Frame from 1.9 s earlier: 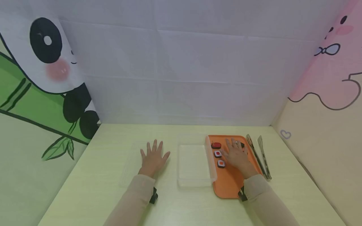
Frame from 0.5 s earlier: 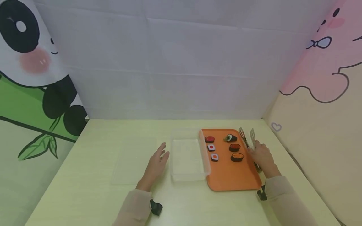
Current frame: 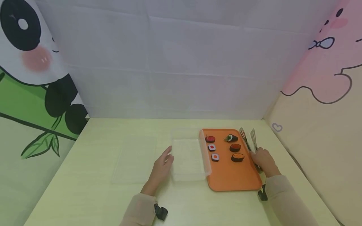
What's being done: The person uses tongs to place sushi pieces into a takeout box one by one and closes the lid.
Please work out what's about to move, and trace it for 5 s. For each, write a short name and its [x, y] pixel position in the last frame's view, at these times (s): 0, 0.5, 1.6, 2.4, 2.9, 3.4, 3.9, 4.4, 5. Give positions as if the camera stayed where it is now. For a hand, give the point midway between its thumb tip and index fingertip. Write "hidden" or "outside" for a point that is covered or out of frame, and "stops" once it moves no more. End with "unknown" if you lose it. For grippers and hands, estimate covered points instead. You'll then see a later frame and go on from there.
metal tongs: [252, 147] [257, 144] [238, 137] [224, 139] [228, 136] [211, 132] [197, 138] [194, 140] [207, 134]
red-topped sushi with green garnish: [210, 139] [210, 139] [210, 139] [210, 139] [212, 132] [195, 132] [182, 140] [179, 143] [180, 144]
right hand: [249, 154] [256, 152] [241, 145] [229, 144] [232, 140] [219, 137] [203, 141] [200, 143] [212, 140]

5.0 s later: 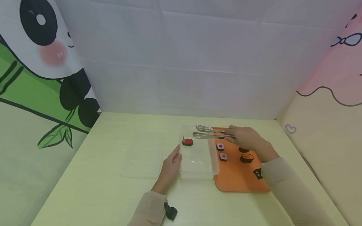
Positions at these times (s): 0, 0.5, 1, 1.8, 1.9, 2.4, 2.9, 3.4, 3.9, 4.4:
metal tongs: [216, 133] [234, 136] [240, 143] [239, 147] [238, 147] [240, 139] [226, 134] [224, 134] [235, 137] [243, 152]
square maki with crimson center: [220, 147] [220, 147] [220, 147] [221, 146] [220, 146] [223, 134] [209, 130] [207, 131] [200, 144] [200, 144]
right hand: [220, 139] [240, 142] [244, 149] [241, 151] [241, 151] [243, 144] [231, 140] [228, 139] [239, 145] [247, 158]

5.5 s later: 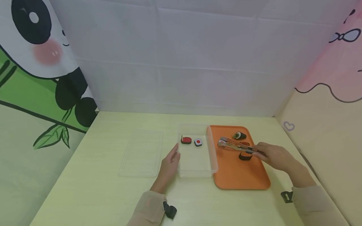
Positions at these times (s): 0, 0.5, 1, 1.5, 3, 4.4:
metal tongs: [242, 147] [232, 144] [226, 144] [233, 142] [253, 136] [202, 147]
square maki with orange-red center: [222, 143] [212, 140] [206, 141] [202, 150] stops
cone-shaped sushi hand roll: [240, 136] [240, 136] [240, 136] [240, 136] [238, 132] [187, 150]
right hand: [246, 154] [237, 149] [231, 147] [238, 147] [256, 140] [210, 150]

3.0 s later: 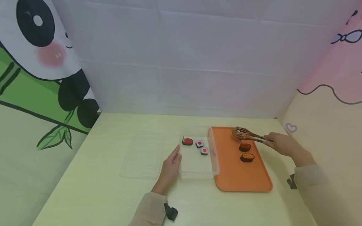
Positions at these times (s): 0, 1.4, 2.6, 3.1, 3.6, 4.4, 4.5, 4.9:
metal tongs: [255, 137] [204, 148] [255, 143] [264, 148] [255, 146] [240, 140] [238, 141] [230, 147]
cone-shaped sushi hand roll: [240, 133] [189, 151] stops
oval sushi with red roe: [245, 147] [245, 147] [245, 147] [245, 147] [237, 144] [218, 140] [216, 140] [207, 147]
right hand: [258, 141] [212, 151] [260, 149] [268, 153] [261, 152] [247, 147] [245, 147] [237, 152]

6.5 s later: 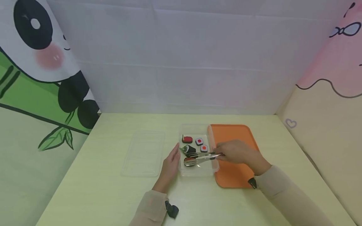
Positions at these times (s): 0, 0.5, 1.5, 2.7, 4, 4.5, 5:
metal tongs: [206, 157] [214, 150] [267, 152] [241, 144] [234, 145] [246, 136] [258, 132]
oval sushi with orange topping: hidden hidden [246, 154] [219, 145] [207, 167] stops
right hand: [213, 158] [222, 155] [272, 156] [247, 149] [239, 150] [249, 143] [257, 140]

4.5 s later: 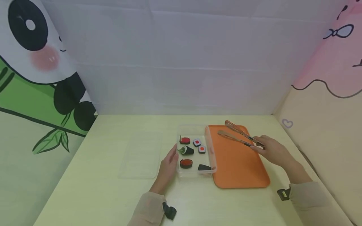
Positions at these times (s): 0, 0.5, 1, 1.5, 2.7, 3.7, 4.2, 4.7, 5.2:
metal tongs: [243, 137] [256, 133] [260, 137] [260, 143] [263, 145] stops
right hand: [246, 143] [254, 140] [256, 144] [256, 148] [261, 143] [166, 141] [153, 152] stops

